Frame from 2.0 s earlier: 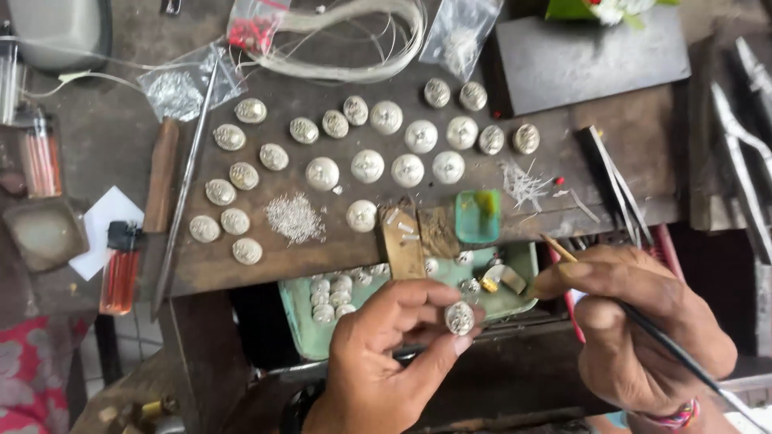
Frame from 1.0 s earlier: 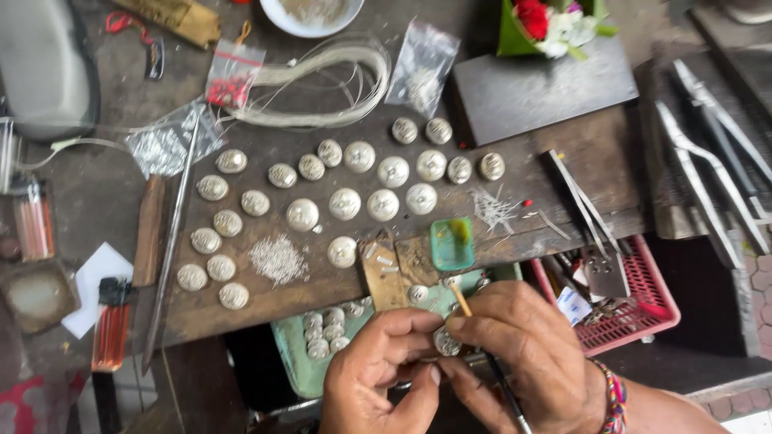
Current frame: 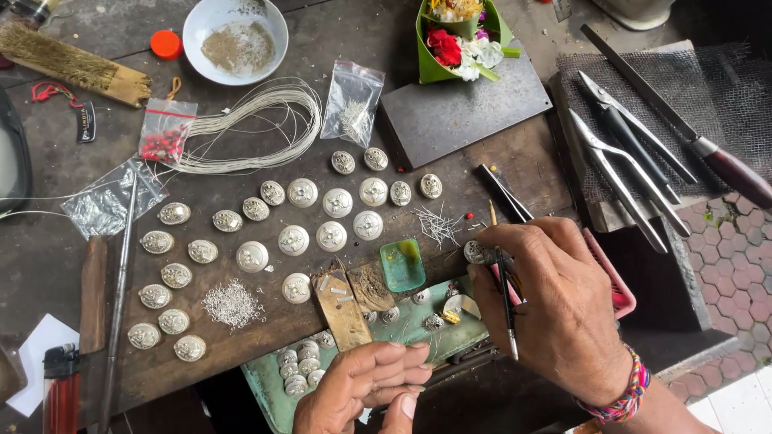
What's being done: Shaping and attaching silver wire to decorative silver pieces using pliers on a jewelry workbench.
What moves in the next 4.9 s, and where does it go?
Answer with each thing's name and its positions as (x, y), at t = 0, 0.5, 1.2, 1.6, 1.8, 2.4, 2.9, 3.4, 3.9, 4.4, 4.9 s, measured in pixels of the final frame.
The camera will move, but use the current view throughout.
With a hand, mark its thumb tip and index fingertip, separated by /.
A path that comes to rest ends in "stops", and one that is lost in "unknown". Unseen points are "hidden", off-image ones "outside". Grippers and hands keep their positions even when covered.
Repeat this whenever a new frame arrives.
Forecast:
thin black-handled brush: (503, 283) (501, 285) (709, 256) (553, 174) (544, 182) (544, 191) stops
short piece of silver wire: (495, 234) (495, 234) (495, 234) (495, 234) (495, 234) (501, 242) (458, 312) (412, 389) (410, 390) (411, 389) (401, 403)
left hand: (409, 393)/(402, 353) (416, 395)/(404, 355) (389, 377)/(400, 351) (395, 405)/(401, 359) (396, 385)/(412, 357) (432, 405)/(422, 361) (412, 413)/(400, 378) (381, 414)/(371, 395) (378, 396)/(366, 380) (384, 400)/(370, 373) (396, 397)/(372, 386)
right hand: (481, 262)/(482, 238) (476, 261)/(485, 242) (644, 218)/(628, 194) (557, 197)/(575, 164) (561, 195)/(576, 187) (523, 283)/(515, 252) (475, 363)/(479, 348) (411, 402)/(409, 382) (410, 395)/(411, 385) (411, 392)/(416, 384) (423, 394)/(432, 389)

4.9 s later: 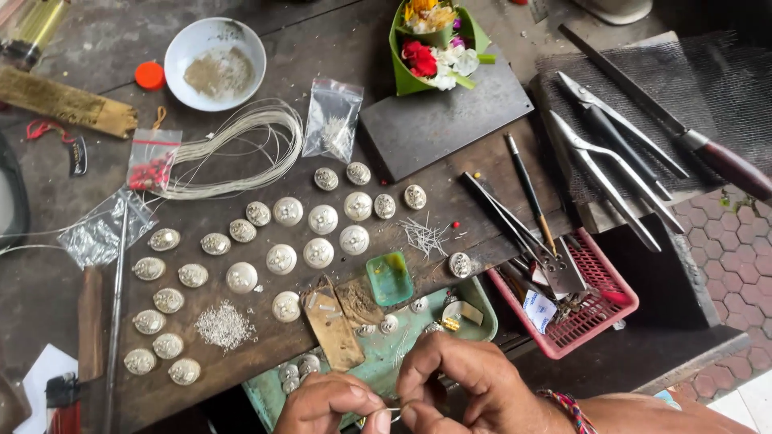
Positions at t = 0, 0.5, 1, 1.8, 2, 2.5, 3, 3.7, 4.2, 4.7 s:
short piece of silver wire: (393, 411) (394, 398) (396, 395) (348, 400) hidden hidden hidden (329, 394) (346, 395) (300, 404)
silver metal pliers: (606, 171) (606, 171) (606, 171) (606, 171) (606, 171) (614, 165) (524, 247) (392, 369) (404, 369) (393, 364)
left hand: (383, 407)/(358, 397) (375, 407)/(373, 389) (372, 407)/(366, 405) (355, 404)/(354, 393) (371, 402)/(370, 388) (377, 403)/(379, 394) (318, 421)/(326, 405) (303, 423)/(310, 412) outside/(327, 422) outside/(266, 428)
right hand: (401, 405)/(412, 399) (405, 399)/(411, 394) (412, 392)/(413, 373) (512, 269)/(528, 242) (632, 221)/(648, 208) (651, 217)/(668, 215) (572, 287)/(573, 306) (381, 414)/(390, 392) (391, 409)/(405, 398) (374, 417)/(390, 388)

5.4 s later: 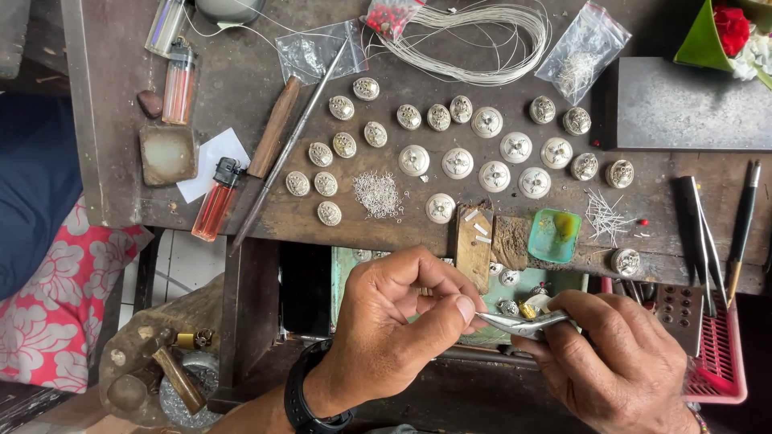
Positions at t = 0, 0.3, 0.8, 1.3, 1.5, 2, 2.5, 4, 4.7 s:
short piece of silver wire: (475, 313) (477, 312) (480, 311) (483, 317) (485, 320) (485, 319) (495, 322) (508, 325) hidden
silver metal pliers: (531, 324) (530, 328) (529, 324) (530, 332) (531, 338) (534, 331) (535, 340) (621, 317) outside
left hand: (468, 304)/(455, 311) (471, 304)/(458, 311) (471, 302)/(466, 310) (479, 311)/(467, 319) (483, 314)/(470, 323) (478, 313)/(471, 319) (489, 317)/(479, 323) (495, 316)/(491, 326) (563, 367)/(559, 356)
right hand: (518, 337)/(555, 330) (519, 336)/(555, 337) (517, 338)/(554, 330) (516, 341)/(552, 335) (519, 342)/(552, 341) (523, 344)/(563, 339) (524, 347)/(559, 345) (697, 351)/(700, 349) outside

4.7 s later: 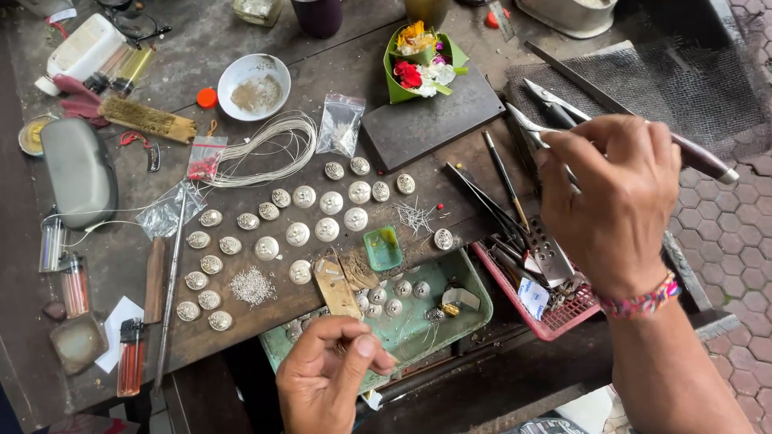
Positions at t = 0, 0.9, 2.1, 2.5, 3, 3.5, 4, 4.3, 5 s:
short piece of silver wire: hidden hidden hidden hidden hidden (385, 345) (356, 359) (371, 343) (363, 339)
silver metal pliers: (538, 140) (557, 153) (557, 153) (557, 153) (557, 153) (557, 153) (557, 153) (557, 153) hidden
left hand: (369, 341)/(369, 335) (390, 294)/(382, 281) (507, 185)/(498, 203) (499, 194)/(496, 202) (468, 175)/(477, 172) (385, 329)/(373, 327) (353, 345)/(343, 337) (364, 339)/(345, 330) (347, 337)/(327, 332)
right hand: (537, 149)/(546, 153) (454, 318)/(434, 321) (460, 319)/(440, 325) (434, 319)/(452, 314) (474, 291)/(466, 299) (407, 336)/(403, 327) (345, 326)/(356, 348) (375, 322)/(383, 335) (378, 337)/(380, 327)

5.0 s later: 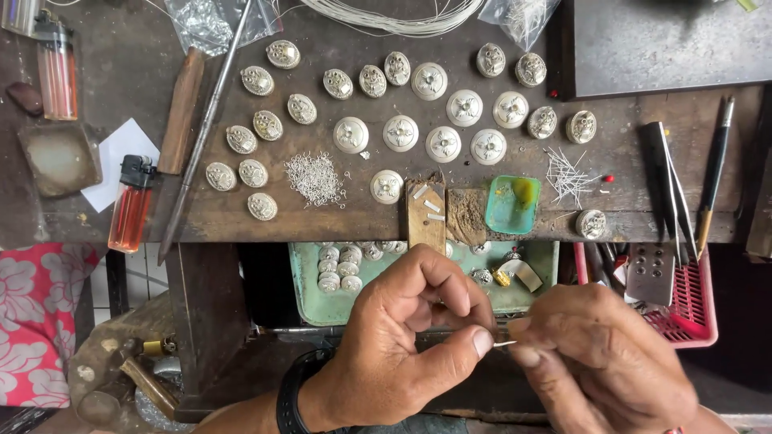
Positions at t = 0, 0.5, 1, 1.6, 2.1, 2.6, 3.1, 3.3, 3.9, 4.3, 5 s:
short piece of silver wire: (503, 344) (503, 320) (498, 320) (499, 322) (501, 326) (513, 324) stops
left hand: (483, 332)/(456, 314) (485, 330)/(454, 308) (485, 322)/(460, 310) (492, 328)/(455, 309) (492, 332)/(468, 312) (490, 329)/(474, 316) (485, 325)/(471, 320) (481, 324)/(468, 317) (481, 321)/(472, 317) (491, 330)/(493, 325) (481, 328)/(482, 333)
right hand: (517, 343)/(525, 332) (521, 324)/(527, 327) (512, 322)/(517, 329) (511, 327)/(512, 321) (515, 329)/(517, 331) (510, 322)/(515, 333) (509, 321)/(516, 334) (507, 320)/(514, 334) (503, 321)/(511, 332) (511, 318)/(516, 331) (503, 321)/(508, 333)

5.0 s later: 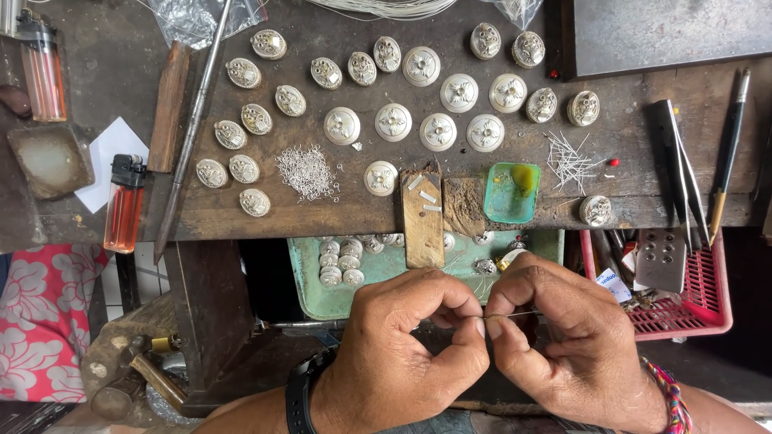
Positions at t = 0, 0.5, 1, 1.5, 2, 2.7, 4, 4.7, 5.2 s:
short piece of silver wire: (503, 315) (488, 323) (486, 327) (491, 326) (459, 303) (443, 288) (371, 284) stops
cutting pliers with one black handle: hidden hidden hidden outside outside outside (442, 308) (429, 310) (441, 307)
left hand: (471, 320)/(470, 326) (454, 334)/(455, 341) (454, 332)/(454, 342) (455, 329)/(473, 337) (432, 308)/(439, 317) (412, 299)/(418, 312) (355, 294)/(335, 304) (361, 288)/(335, 303) (366, 290)/(347, 300)
right hand: (494, 313)/(500, 325) (487, 327)/(493, 332) (486, 332)/(496, 335) (635, 294)/(640, 280) outside outside (420, 331)/(438, 262) (407, 327)/(425, 257) (420, 323)/(429, 278)

